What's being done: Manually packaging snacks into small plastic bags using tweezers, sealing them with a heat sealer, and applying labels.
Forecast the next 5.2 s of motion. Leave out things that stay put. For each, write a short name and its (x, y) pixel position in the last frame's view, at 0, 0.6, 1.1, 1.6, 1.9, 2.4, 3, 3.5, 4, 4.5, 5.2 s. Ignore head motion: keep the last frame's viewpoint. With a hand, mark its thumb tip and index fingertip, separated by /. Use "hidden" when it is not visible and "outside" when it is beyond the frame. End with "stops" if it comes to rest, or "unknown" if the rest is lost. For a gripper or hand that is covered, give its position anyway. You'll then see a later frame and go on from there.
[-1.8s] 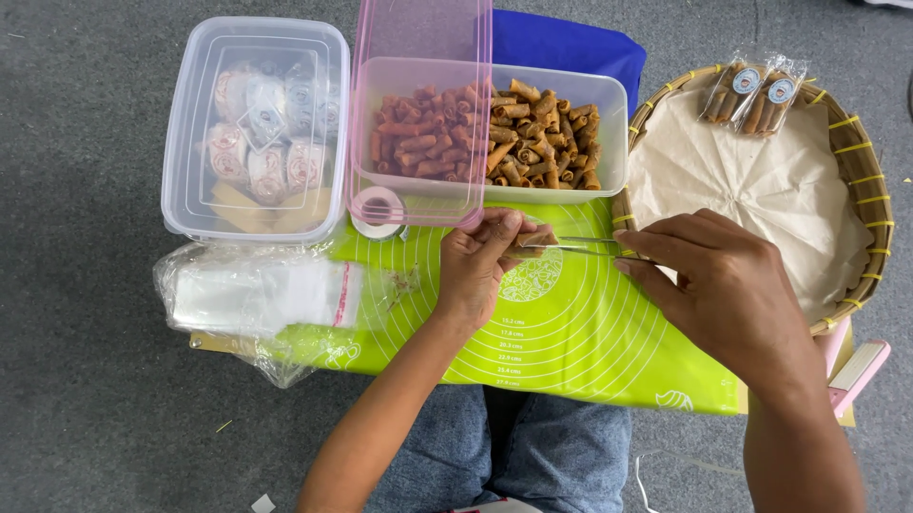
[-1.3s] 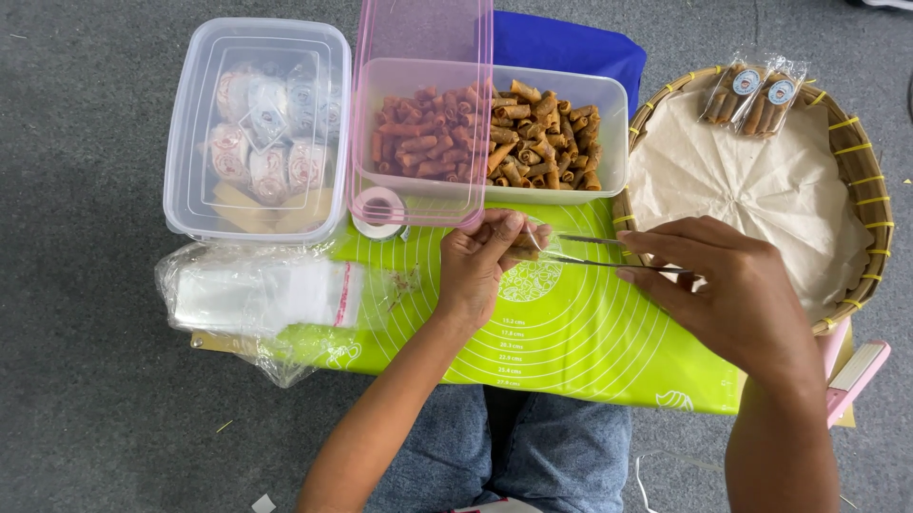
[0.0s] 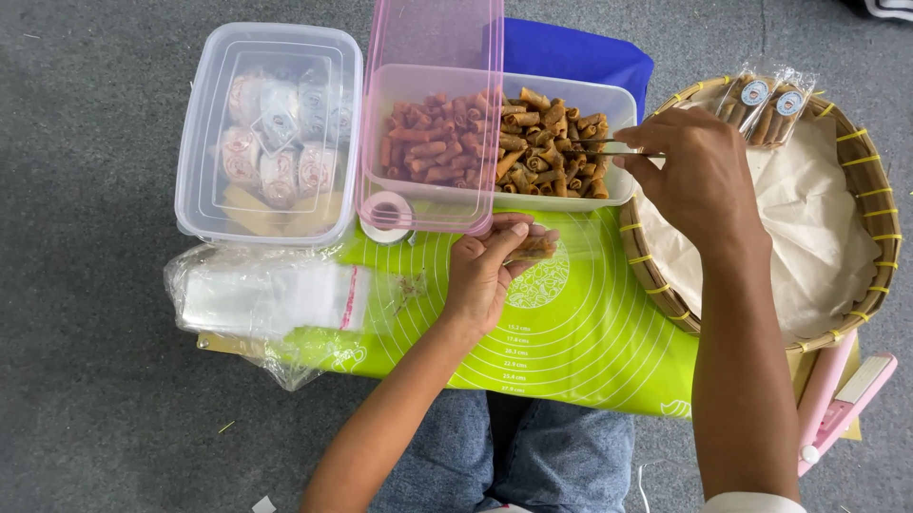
metal tongs: (616, 147) (690, 176) (641, 179) (633, 178) (648, 175) (641, 176) (629, 160) (693, 233) (675, 258) (622, 251) (609, 245)
small clear snack bag: (538, 244) (537, 244) (535, 242) (533, 241) (531, 239) (532, 239) (530, 238) (524, 235) (526, 237) (524, 238) (520, 232)
brown rolled snack: hidden hidden hidden hidden hidden hidden hidden (618, 208) (606, 225) (561, 224) (544, 217)
left hand: (521, 233)/(524, 220) (514, 226)/(521, 219) (513, 225)/(519, 218) (512, 223)/(518, 218) (510, 223)/(516, 218) (511, 225)/(517, 219) (510, 223)/(516, 217) (499, 220)/(505, 209) (498, 220)/(505, 209) (501, 222)/(508, 214) (516, 228)/(505, 209)
right hand: (626, 161)/(621, 135) (692, 188)/(702, 156) (649, 200)/(645, 164) (634, 186)/(636, 164) (650, 197)/(653, 163) (646, 197)/(647, 158) (628, 173)/(635, 146) (691, 248)/(707, 213) (669, 273)/(687, 241) (622, 272)/(638, 240) (604, 253)/(608, 237)

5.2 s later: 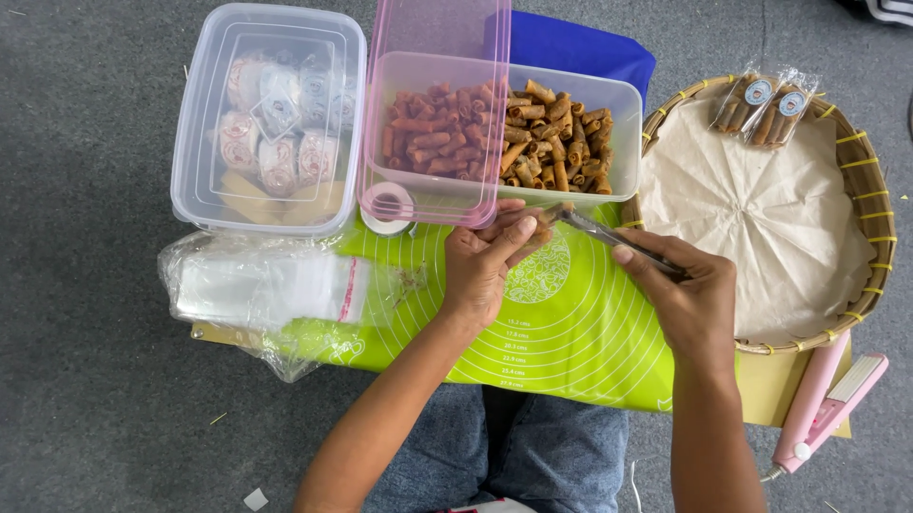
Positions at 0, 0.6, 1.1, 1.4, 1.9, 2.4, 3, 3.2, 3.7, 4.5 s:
metal tongs: (622, 242) (630, 249) (614, 251) (606, 247) (626, 241) (623, 253) (639, 250) (625, 245) (647, 240) (722, 204)
small clear snack bag: (531, 227) (533, 231) (534, 232) (537, 238) (546, 241) (551, 241) (544, 235) (543, 235) (550, 231) (553, 229)
left hand: (527, 223)/(516, 204) (531, 236)/(523, 211) (533, 236)/(524, 211) (524, 223)/(529, 211) (526, 221)/(544, 212) (534, 226)/(548, 211) (521, 218)/(537, 203) stops
right hand: (617, 250)/(621, 234) (636, 274)/(651, 233) (633, 271)/(634, 247) (637, 267)/(642, 242) (635, 260)/(647, 226) (628, 269)/(632, 240) (639, 267)/(645, 236) (627, 256)/(633, 231) (638, 253)/(650, 223) (716, 214)/(734, 182)

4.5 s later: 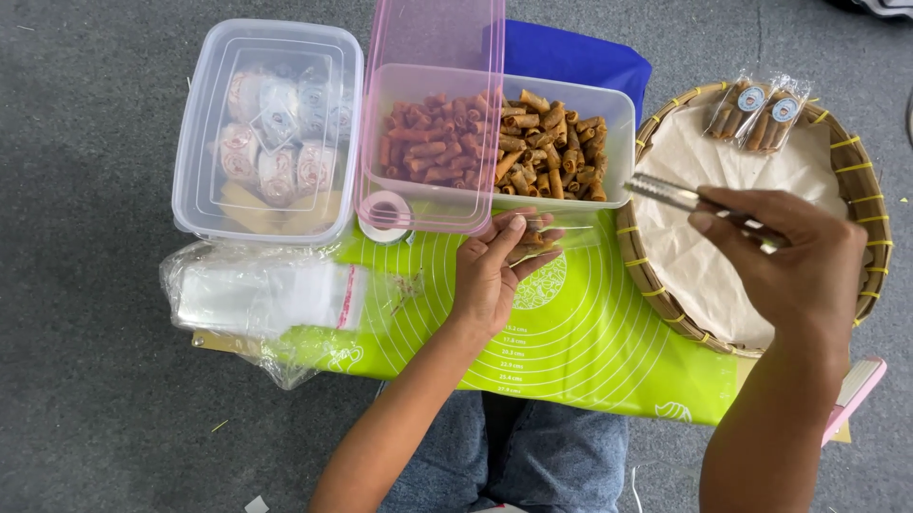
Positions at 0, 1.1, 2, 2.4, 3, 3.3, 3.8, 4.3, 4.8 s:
metal tongs: (705, 209) (626, 159) (570, 108) (634, 131) (646, 139) (634, 135) (640, 134) (641, 118) (652, 135)
small clear snack bag: (542, 235) (543, 240) (539, 237) (533, 237) (530, 239) (531, 239) (529, 239) (527, 235) (524, 233)
brown rolled snack: hidden hidden (528, 99) (561, 105) hidden hidden hidden hidden hidden
left hand: (521, 225)/(530, 213) (517, 227)/(530, 216) (514, 225)/(526, 219) (505, 221)/(520, 213) (504, 223)/(519, 214) (505, 224)/(520, 215) (504, 222)/(517, 213) (504, 222)/(516, 214) (499, 218)/(510, 206)
right hand: (699, 219)/(716, 188) (632, 167)/(634, 148) (598, 107)/(583, 93) (631, 142)/(638, 115) (653, 154)/(661, 121) (651, 135)/(653, 123) (650, 150)/(647, 121) (655, 131)/(654, 96) (661, 150)/(669, 120)

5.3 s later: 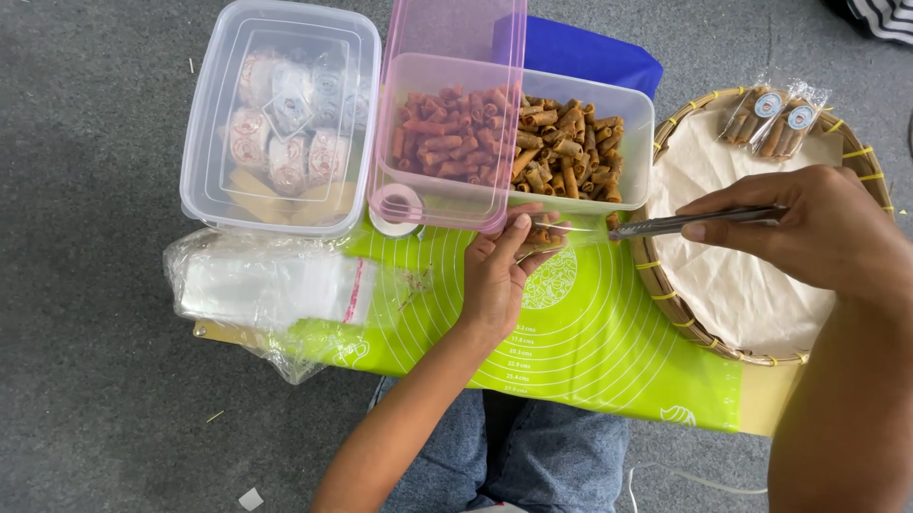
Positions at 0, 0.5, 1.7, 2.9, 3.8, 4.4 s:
metal tongs: (695, 222) (683, 224) (711, 154) (660, 122) (664, 138) (641, 143)
right hand: (703, 236)/(699, 215) (705, 237)/(689, 219) (716, 168)/(729, 132) (662, 130)/(674, 107) (665, 149)/(686, 129) (644, 157)/(655, 125)

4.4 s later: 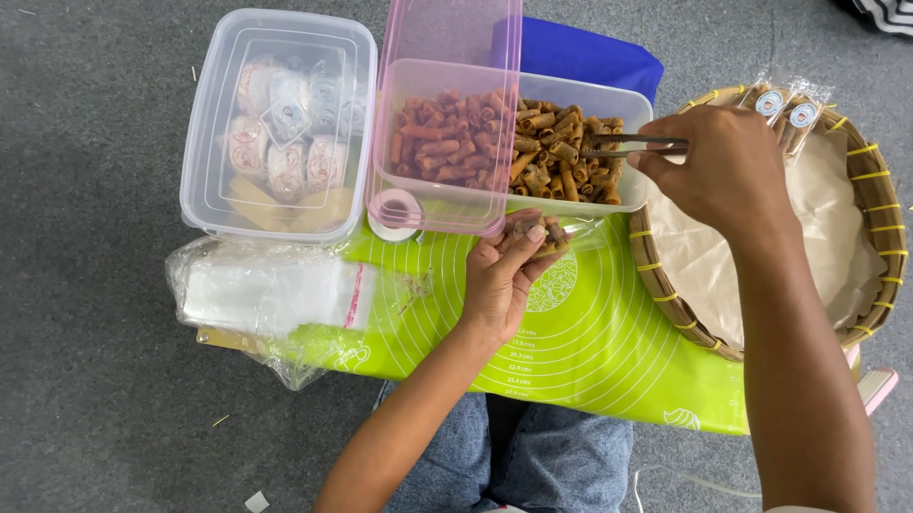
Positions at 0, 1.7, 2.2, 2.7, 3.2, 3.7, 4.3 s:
metal tongs: (638, 145) hidden hidden (705, 218) (644, 225) (650, 227) (647, 233)
brown rolled snack: hidden hidden hidden (606, 226) (556, 226) (553, 228) (549, 230)

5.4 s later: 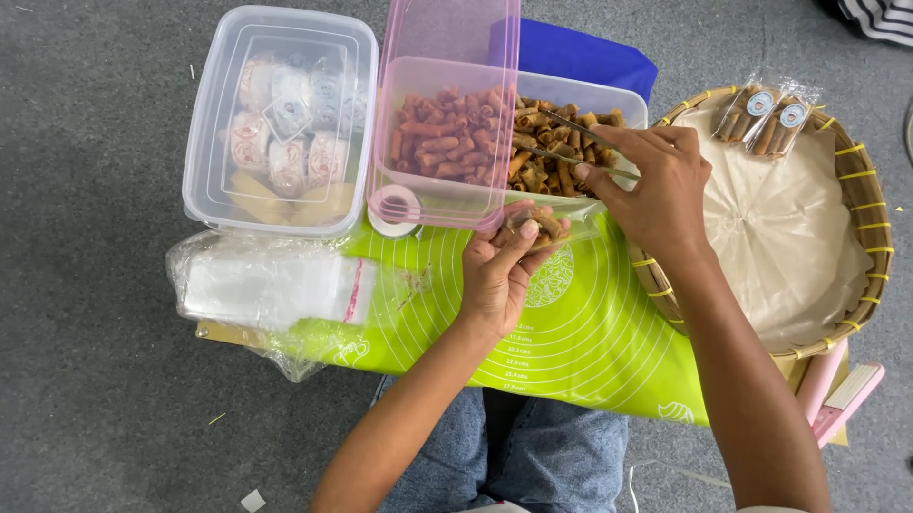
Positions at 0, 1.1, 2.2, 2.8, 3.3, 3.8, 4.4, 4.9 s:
small clear snack bag: (538, 229) (560, 238) (575, 286) (578, 285) (576, 284) (580, 279) (582, 279) (578, 268)
pink heat sealer: (836, 393) (836, 393) (836, 393) (836, 393) (836, 393) (836, 393) (836, 393) (858, 391)
left hand: (528, 229)/(524, 204) (553, 245)/(536, 224) (573, 257)/(575, 257) (580, 263)/(584, 262) (585, 269)/(583, 271) (587, 263)/(588, 262) (592, 269)/(590, 265) (585, 265)/(584, 259)
right hand: (579, 170)/(592, 130) (591, 245)/(599, 232) (601, 273)/(603, 272) (602, 273)/(606, 264) (604, 268)/(600, 272) (604, 272)/(603, 270) (795, 354)/(879, 364) (830, 407)/(867, 420)

